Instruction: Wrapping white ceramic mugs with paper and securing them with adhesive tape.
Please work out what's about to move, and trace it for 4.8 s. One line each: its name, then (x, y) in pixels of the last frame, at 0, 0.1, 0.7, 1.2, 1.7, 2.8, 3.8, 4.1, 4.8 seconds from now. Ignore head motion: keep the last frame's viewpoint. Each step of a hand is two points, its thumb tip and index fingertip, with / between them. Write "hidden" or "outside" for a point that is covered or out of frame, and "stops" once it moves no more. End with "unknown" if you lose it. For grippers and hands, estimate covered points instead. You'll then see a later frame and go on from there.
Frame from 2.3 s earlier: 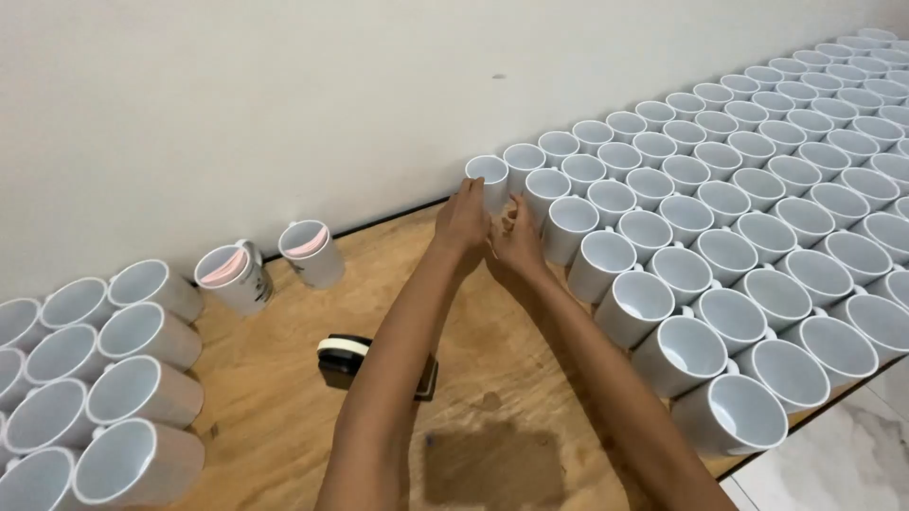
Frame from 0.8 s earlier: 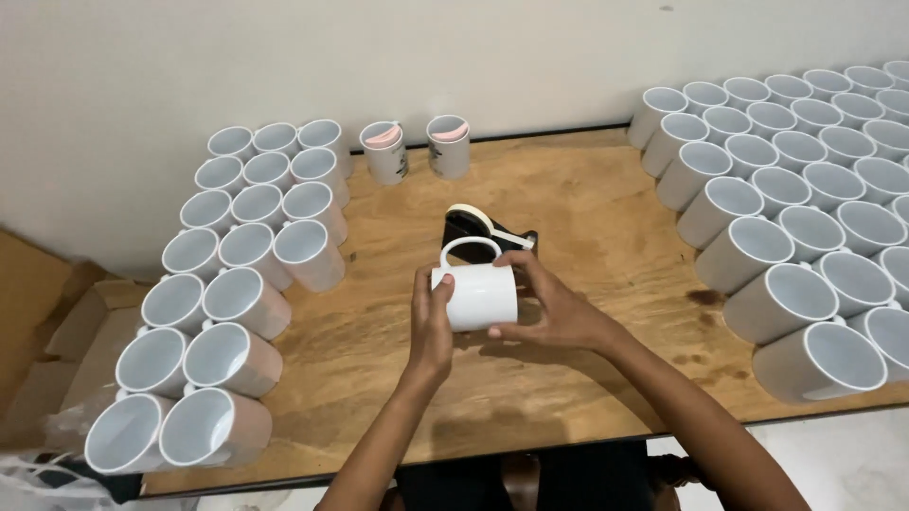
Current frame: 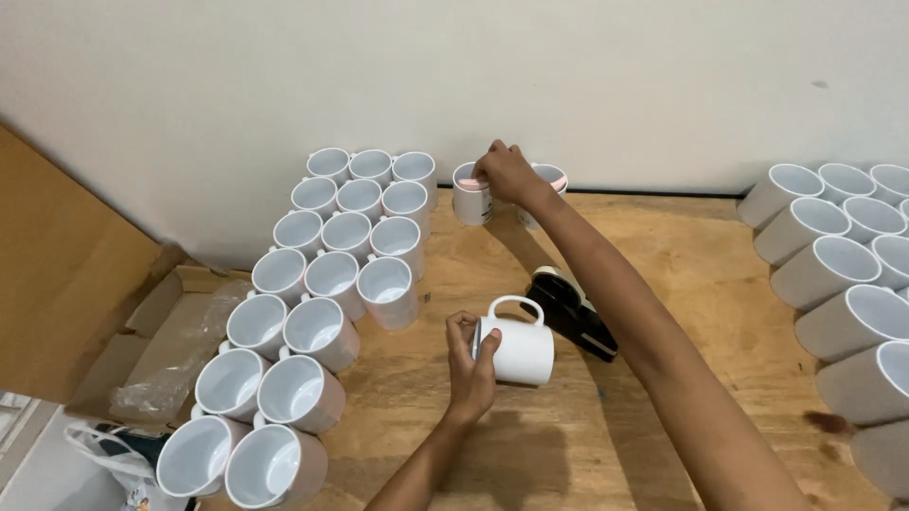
plain white ceramic mug: (514, 349) (516, 351) (528, 364) (527, 366) (518, 353) (512, 345) (510, 344) (519, 357) (534, 374)
pink paper sheet: hidden hidden (545, 313) (502, 194) (475, 153) (468, 158) (494, 136) (520, 248) (529, 383)
left hand: (498, 330)/(479, 319) (498, 331)/(479, 318) (504, 336)/(510, 334) (506, 342)/(512, 337) (495, 336)/(499, 343) (490, 332)/(495, 340) (488, 331)/(494, 337) (494, 335)/(504, 338) (517, 353)/(524, 359)
right hand: (482, 182)/(477, 180) (478, 178)/(477, 177) (536, 273)/(532, 267) (505, 167)/(501, 163) (480, 128)/(474, 129) (472, 143)/(474, 141) (499, 121)/(514, 116) (516, 213)/(505, 212) (526, 398)/(524, 366)

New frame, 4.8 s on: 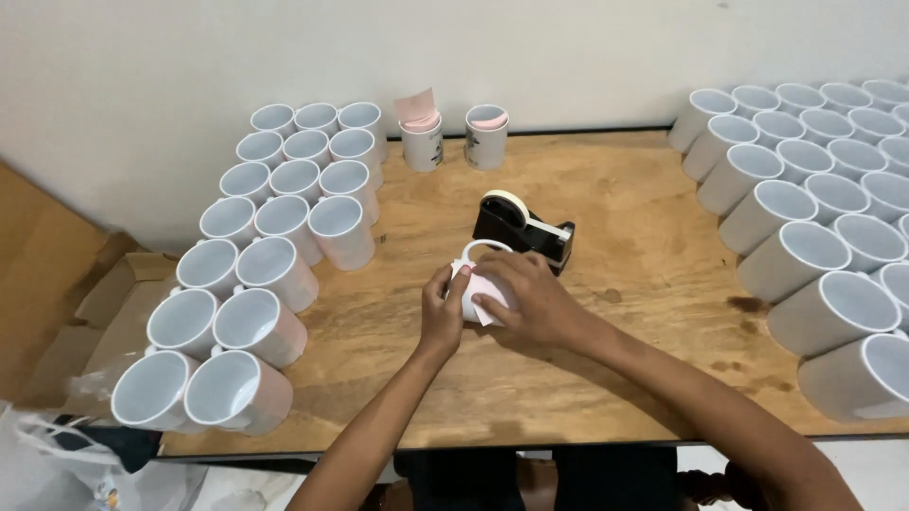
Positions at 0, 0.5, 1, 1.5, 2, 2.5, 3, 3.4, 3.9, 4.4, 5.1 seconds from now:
plain white ceramic mug: (486, 288) (499, 295) (511, 295) (541, 287) (533, 292) (538, 291) (554, 287) (553, 288) (552, 289) (548, 289) (545, 297)
pink paper sheet: (480, 292) (494, 299) (511, 304) (540, 299) (534, 306) (538, 298) (554, 286) (553, 285) (552, 285) (548, 285) (547, 291)
left hand: (467, 268)/(476, 278) (475, 280)/(486, 278) (487, 293)/(499, 281) (519, 287)/(527, 271) (509, 293)/(521, 276) (505, 283)/(506, 282) (535, 309)/(531, 260) (535, 308)/(528, 260) (537, 310)/(526, 261) (535, 306)/(521, 262) (532, 310)/(519, 266)
right hand: (476, 301)/(472, 274) (512, 321)/(496, 302) (524, 333)/(513, 294) (554, 329)/(564, 287) (548, 334)/(560, 294) (556, 330)/(565, 277) (574, 318)/(580, 262) (575, 313)/(577, 262) (573, 314)/(574, 260) (571, 309)/(566, 259) (553, 225)/(554, 230)

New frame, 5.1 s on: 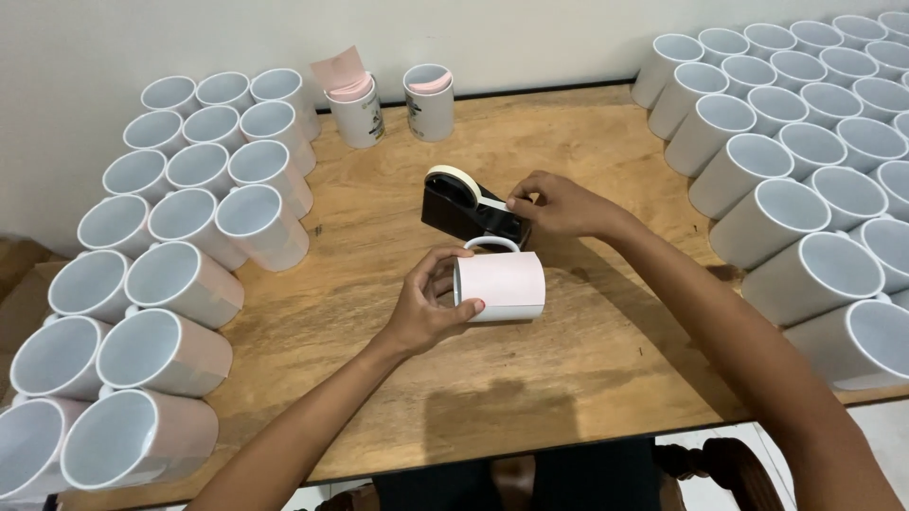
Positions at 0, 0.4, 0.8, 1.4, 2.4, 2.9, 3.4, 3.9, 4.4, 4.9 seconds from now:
plain white ceramic mug: (500, 287) (499, 286) (499, 286) (500, 287) (499, 284) (497, 282) (490, 265) stops
pink paper sheet: (501, 280) (500, 279) (500, 279) (502, 278) (505, 277) (503, 275) (487, 255) stops
small piece of adhesive tape: hidden (508, 198) (532, 212) (544, 221) (520, 303) (520, 305) hidden hidden hidden hidden
left hand: (485, 304)/(469, 253) (486, 303)/(471, 250) (486, 303)/(471, 250) (483, 299)/(469, 249) (499, 313)/(467, 265) (495, 307)/(463, 263) (469, 287)/(437, 240) (476, 293)/(439, 245) (476, 288)/(441, 250) (483, 303)/(439, 262)
right hand: (505, 202)/(508, 206) (519, 198)/(519, 198) (542, 215)/(542, 203) (551, 226)/(555, 206) (515, 297)/(545, 313) (516, 299)/(552, 308) (493, 277)/(530, 210) (504, 284)/(536, 215) (510, 270)/(531, 233) (498, 290)/(532, 239)

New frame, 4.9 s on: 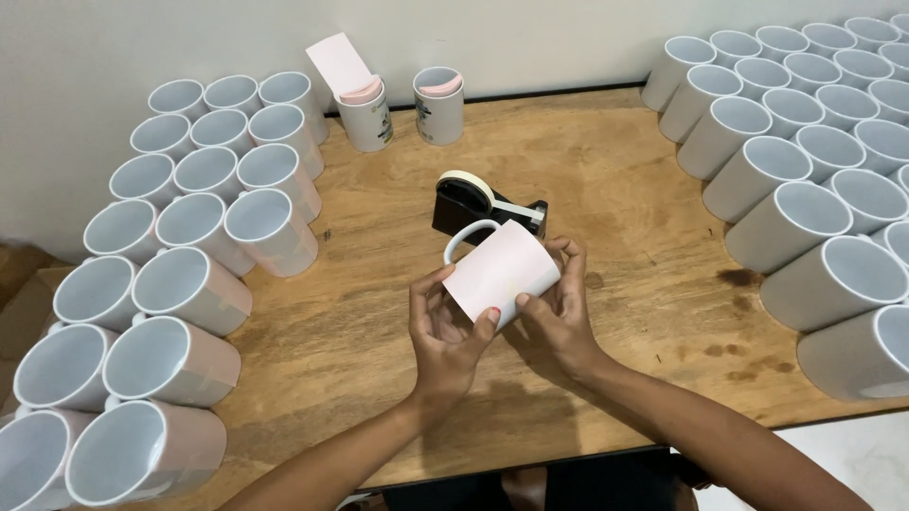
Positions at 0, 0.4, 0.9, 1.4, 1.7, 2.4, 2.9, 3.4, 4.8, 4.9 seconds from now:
plain white ceramic mug: (501, 274) (506, 276) (505, 274) (508, 277) (504, 292) (475, 305) (482, 319) (482, 321) (473, 329) (469, 336)
pink paper sheet: (498, 270) (503, 271) (504, 270) (508, 277) (504, 296) (470, 313) (475, 327) (476, 329) (464, 336) (462, 341)
small piece of adhesive tape: hidden hidden hidden hidden hidden hidden (523, 211) (521, 206) (533, 278) (501, 309)
left hand: (497, 313)/(450, 271) (500, 317)/(452, 275) (502, 317)/(454, 274) (494, 316)/(463, 259) (470, 283)/(472, 266) (444, 274)/(464, 258) (460, 286)/(485, 274) (459, 287)/(486, 278) (462, 291)/(488, 290) (465, 294)/(494, 294)
right hand: (513, 300)/(547, 248) (531, 293)/(553, 253) (518, 303)/(545, 248) (535, 226)/(487, 246) (529, 259)/(496, 265) (535, 249)/(531, 228) (528, 206)/(523, 203) (528, 208)/(527, 204) (539, 278)/(567, 257) (510, 307)/(536, 288)

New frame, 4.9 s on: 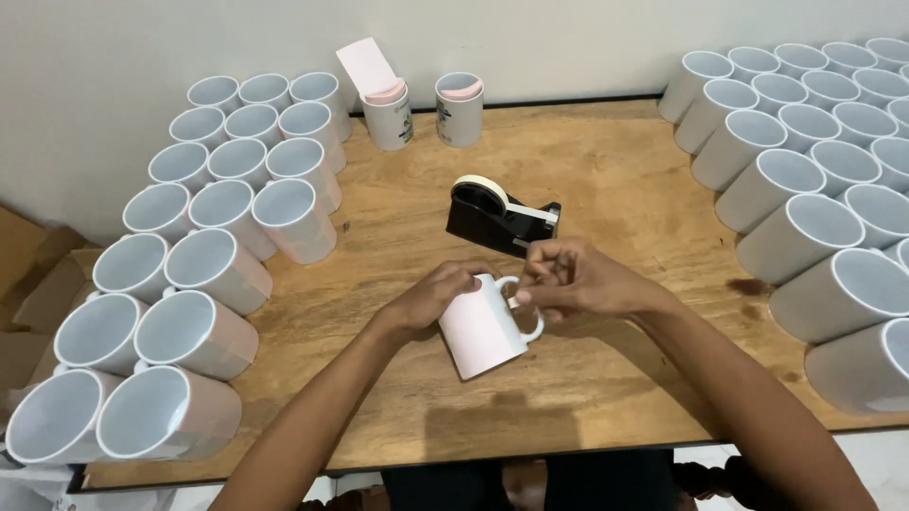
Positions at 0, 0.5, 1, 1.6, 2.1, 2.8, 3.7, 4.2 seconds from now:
small piece of adhesive tape: (514, 301) (491, 315) (496, 315) hidden hidden hidden hidden hidden
right hand: (523, 300)/(549, 282) (488, 320)/(526, 301) (499, 322)/(533, 306) (495, 319)/(534, 290) (503, 312)/(497, 294) (492, 301)/(500, 290) (503, 315)/(505, 290) (499, 316)/(504, 292)

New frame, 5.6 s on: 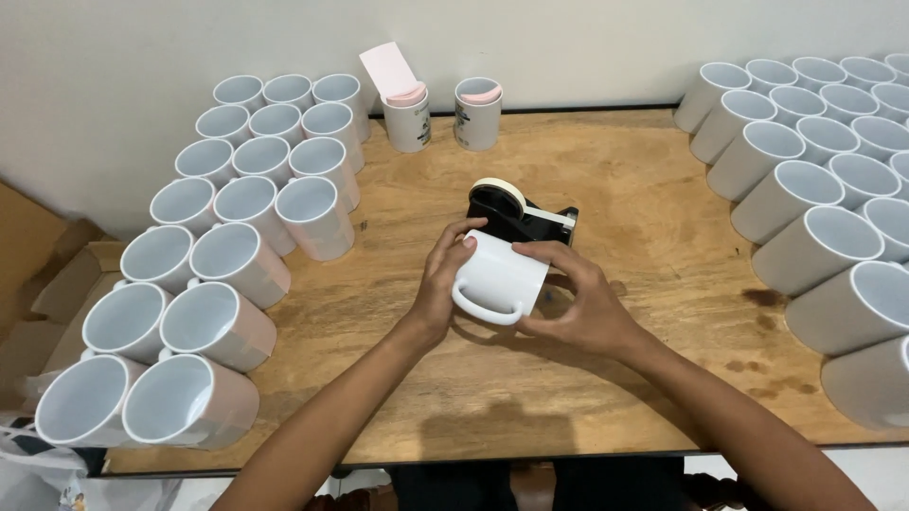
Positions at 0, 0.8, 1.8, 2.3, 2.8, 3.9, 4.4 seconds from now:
plain white ceramic mug: (500, 278) (494, 297) (494, 304) (512, 311) (503, 310) (503, 282) (525, 269)
pink paper sheet: hidden (475, 97) (459, 91) (524, 300) (515, 292) (504, 253) (524, 245)
left hand: (470, 239)/(484, 217) (464, 260)/(486, 241) (473, 270)/(494, 257) (486, 271)/(504, 253) (479, 264)/(504, 251) (477, 240)/(483, 248) (492, 250)/(498, 230)
right hand: (513, 326)/(515, 245) (496, 98)/(483, 84) (478, 80)/(476, 77) (509, 265)/(498, 265) (502, 286)/(496, 266) (524, 249)/(513, 256) (550, 245)/(541, 229)

